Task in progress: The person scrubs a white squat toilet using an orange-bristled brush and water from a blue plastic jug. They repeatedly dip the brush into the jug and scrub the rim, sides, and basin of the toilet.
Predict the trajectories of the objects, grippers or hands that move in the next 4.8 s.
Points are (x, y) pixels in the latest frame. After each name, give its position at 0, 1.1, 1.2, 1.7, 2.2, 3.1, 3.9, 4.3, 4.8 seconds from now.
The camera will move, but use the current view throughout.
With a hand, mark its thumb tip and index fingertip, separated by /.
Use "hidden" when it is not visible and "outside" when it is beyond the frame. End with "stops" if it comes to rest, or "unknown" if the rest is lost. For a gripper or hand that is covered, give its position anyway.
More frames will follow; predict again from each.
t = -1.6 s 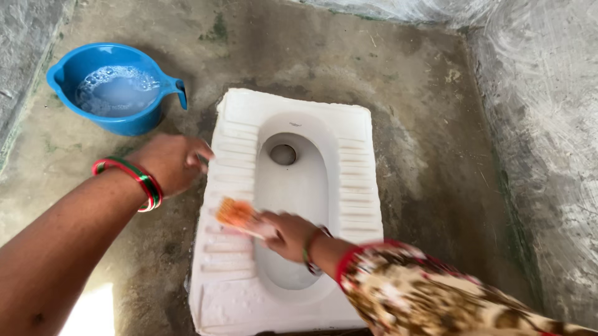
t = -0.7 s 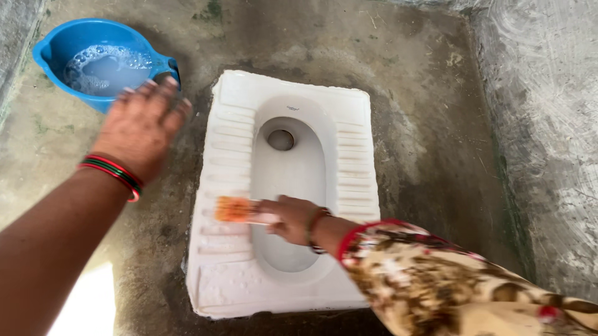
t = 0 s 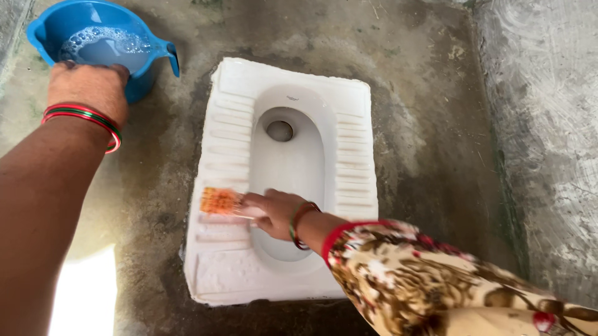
blue plastic jug: (98, 47) (101, 118) (100, 127) (110, 130) stops
long-handled orange-bristled brush: (229, 203) (223, 204) (241, 203) (250, 221) (246, 220) (236, 217) (234, 224) (210, 246) (218, 248)
left hand: (109, 92)/(121, 82) (90, 172)/(119, 155) (90, 180)/(114, 164) (134, 122)/(136, 130) (221, 189)/(224, 203) (220, 198)/(227, 191) (205, 217)/(218, 206) (194, 198)/(215, 180) (183, 218)/(203, 195)
right hand: (261, 225)/(249, 205) (251, 223)/(240, 205) (262, 223)/(252, 204) (273, 240)/(262, 221) (263, 238)/(251, 219) (258, 240)/(246, 219) (258, 249)/(246, 227) (241, 263)/(226, 239) (251, 262)/(234, 242)

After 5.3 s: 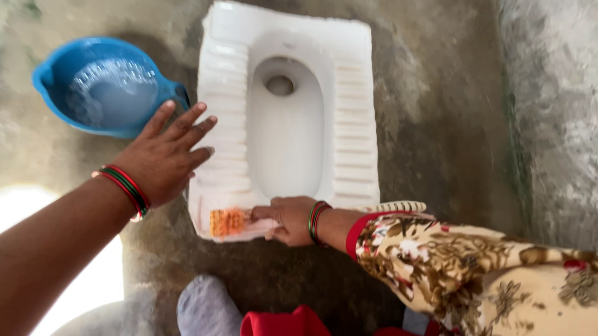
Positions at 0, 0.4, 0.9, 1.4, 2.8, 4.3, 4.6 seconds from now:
long-handled orange-bristled brush: (237, 223) (239, 228) (253, 225) (270, 219) (373, 209) (380, 209) (383, 169)
left hand: (190, 177)/(212, 147) (194, 187)/(212, 160) (200, 189)/(225, 160) (216, 208)/(233, 181) (352, 209)/(387, 198) (340, 194)/(361, 179) (333, 187)/(353, 173)
right hand: (268, 236)/(252, 220) (270, 244)/(255, 223) (280, 242)/(265, 221) (297, 239)/(281, 219) (392, 232)/(378, 210) (399, 227)/(386, 202) (396, 201)/(390, 178)

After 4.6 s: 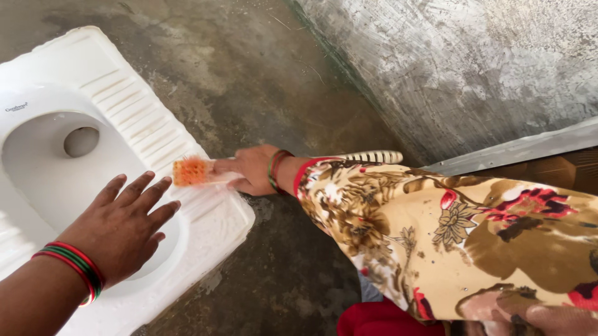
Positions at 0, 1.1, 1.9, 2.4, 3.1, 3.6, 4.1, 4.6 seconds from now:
long-handled orange-bristled brush: (202, 172) (161, 161) (140, 195) (155, 235) outside outside outside (20, 275)
left hand: (157, 235)/(170, 203) (173, 207)/(171, 190) (149, 221)/(125, 198) (139, 276)/(147, 244) outside outside outside (3, 335)/outside
right hand: (236, 191)/(218, 172) (180, 178)/(174, 160) (167, 197)/(134, 199) (87, 231)/(58, 224) outside outside outside (9, 197)/(7, 202)

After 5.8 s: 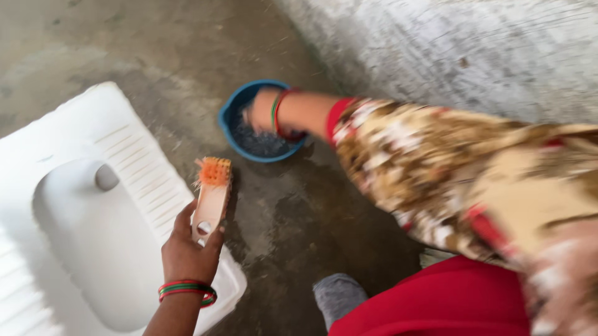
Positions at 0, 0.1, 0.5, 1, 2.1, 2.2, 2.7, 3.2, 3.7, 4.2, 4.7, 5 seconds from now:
long-handled orange-bristled brush: (213, 189) (214, 190) (225, 216) (223, 223) (209, 227) (203, 247) (193, 266) (205, 259) (197, 255) (218, 239) (211, 245) (173, 274)
left hand: (220, 231)/(195, 203) (220, 233)/(195, 206) (212, 254)/(208, 210) (216, 249)/(208, 212) (196, 267)/(202, 242) (191, 286)/(198, 258) (185, 298)/(192, 269) (193, 293)/(205, 262) (186, 289)/(199, 261) (196, 275)/(214, 248) (180, 287)/(203, 259) (155, 316)/(173, 286)
right hand: (238, 122)/(254, 128) (233, 127)/(231, 133) (241, 135)/(213, 85) (248, 151)/(220, 106) (245, 151)/(218, 111) (246, 151)/(217, 110) (247, 150)/(220, 109) (256, 168)/(221, 119) stops

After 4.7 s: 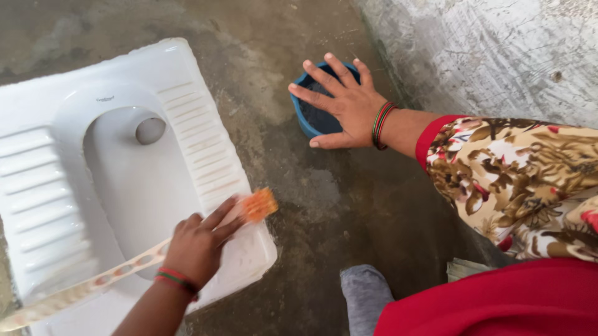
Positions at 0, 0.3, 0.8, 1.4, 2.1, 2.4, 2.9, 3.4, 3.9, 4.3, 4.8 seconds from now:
long-handled orange-bristled brush: (248, 210) (208, 229) (214, 235) (232, 224) (220, 230) (246, 222) (232, 214) (225, 211) (218, 203) (237, 200) (239, 212)
left hand: (212, 242)/(237, 221) (185, 264)/(205, 240) (187, 262)/(207, 238) (197, 251)/(221, 230) (199, 261)/(221, 238) (220, 248)/(238, 231) (201, 245)/(222, 222) (203, 242)/(220, 221) (195, 240)/(210, 222) (203, 233)/(225, 219) (205, 242)/(234, 224)
right hand: (315, 145)/(294, 90) (314, 145)/(293, 90) (311, 143)/(292, 88) (317, 138)/(303, 80) (323, 138)/(313, 79) (328, 147)/(318, 87) (302, 203)/(261, 189) (299, 194)/(260, 182) (323, 148)/(270, 123) (302, 155)/(251, 131) (309, 166)/(256, 145)

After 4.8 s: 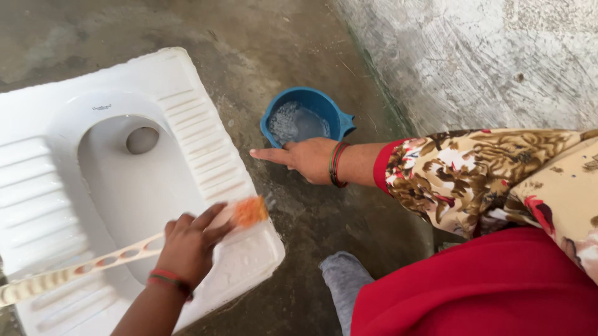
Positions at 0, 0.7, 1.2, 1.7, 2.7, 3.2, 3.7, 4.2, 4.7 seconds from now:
long-handled orange-bristled brush: (238, 216) (224, 218) (237, 218) (239, 217) (229, 207) (230, 207) (211, 208) (201, 213) (204, 209)
left hand: (207, 245)/(233, 227) (196, 248)/(218, 231) (201, 246)/(227, 231) (202, 247)/(231, 229) (195, 232)/(223, 219) (199, 231)/(223, 219) (184, 233)/(207, 218) (176, 234)/(196, 221) (177, 231)/(197, 219)
right hand: (301, 170)/(252, 152) (289, 164)/(250, 153) (289, 186)/(261, 179) (287, 186)/(268, 178) (287, 186)/(275, 178) (286, 187)/(278, 179) stops

